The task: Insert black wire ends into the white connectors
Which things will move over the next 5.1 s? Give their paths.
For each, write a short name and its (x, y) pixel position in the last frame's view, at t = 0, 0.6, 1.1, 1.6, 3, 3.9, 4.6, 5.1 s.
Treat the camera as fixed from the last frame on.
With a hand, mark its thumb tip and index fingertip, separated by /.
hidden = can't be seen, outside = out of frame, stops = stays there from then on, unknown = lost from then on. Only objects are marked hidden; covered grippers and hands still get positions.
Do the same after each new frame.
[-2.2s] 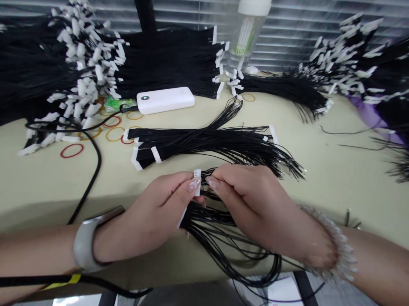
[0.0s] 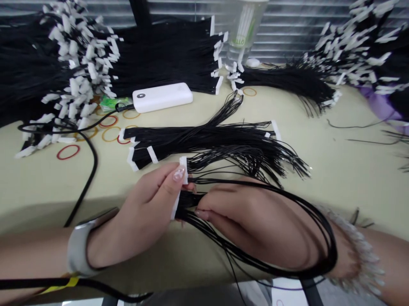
black wire harness with white connectors: (192, 201) (190, 205) (207, 204) (209, 204) (215, 214) (203, 198) (195, 203) (200, 204)
left hand: (187, 169)/(186, 191) (186, 173)/(186, 197) (187, 169)/(190, 197) (188, 171)/(191, 198) (193, 180)/(195, 206) (186, 162)/(187, 188) (182, 170)/(180, 198) (185, 171)/(184, 197)

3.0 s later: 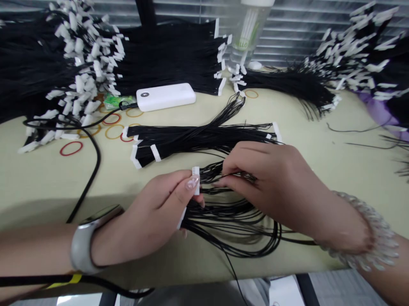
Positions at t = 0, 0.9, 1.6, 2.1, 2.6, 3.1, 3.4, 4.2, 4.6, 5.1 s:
black wire harness with white connectors: (217, 211) (206, 195) (198, 200) (204, 201) (213, 202) (210, 207) (210, 208) (211, 216) (213, 213) (206, 198)
left hand: (197, 177)/(198, 204) (191, 160)/(190, 185) (185, 167)/(184, 195) (189, 168)/(188, 194) (191, 168)/(191, 196) (191, 170)/(190, 200) (191, 169)/(189, 200) (195, 178)/(193, 206) (197, 175)/(194, 205) (191, 163)/(190, 190)

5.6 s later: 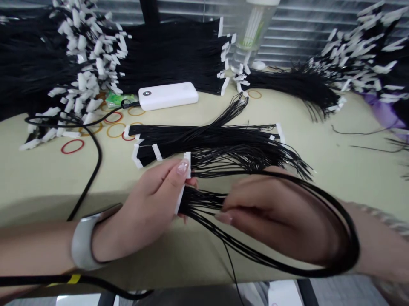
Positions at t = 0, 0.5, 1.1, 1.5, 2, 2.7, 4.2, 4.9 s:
black wire harness with white connectors: (207, 200) (203, 201) (210, 201) (214, 205) (214, 206) (214, 207) (216, 215) (215, 210)
left hand: (189, 160)/(190, 187) (189, 162)/(190, 187) (188, 163)/(190, 189) (192, 167)/(191, 195) (194, 169)/(196, 197) (194, 170)/(198, 198) (193, 181)/(194, 208) (194, 173)/(193, 200)

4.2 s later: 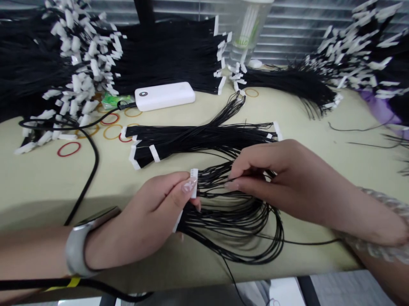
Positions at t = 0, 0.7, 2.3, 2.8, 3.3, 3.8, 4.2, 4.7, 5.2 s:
black wire harness with white connectors: (215, 216) (213, 210) (206, 197) (208, 198) (211, 207) (211, 215) (211, 217) (212, 219) (214, 225)
left hand: (191, 182)/(192, 209) (192, 174)/(191, 201) (181, 160)/(186, 183) (183, 162)/(187, 186) (186, 174)/(188, 202) (191, 174)/(186, 205) (189, 174)/(188, 204) (190, 180)/(192, 207) (192, 184)/(193, 209)
right hand: (234, 183)/(237, 188) (244, 182)/(250, 181) unknown

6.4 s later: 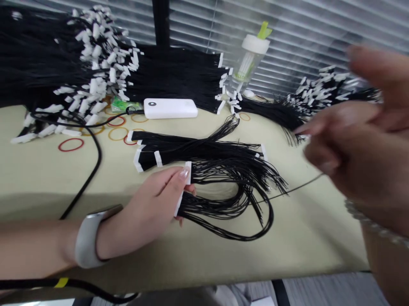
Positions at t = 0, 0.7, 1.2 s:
right hand: (293, 134)/(300, 77) (219, 176)/(215, 185) (220, 178)/(208, 185)

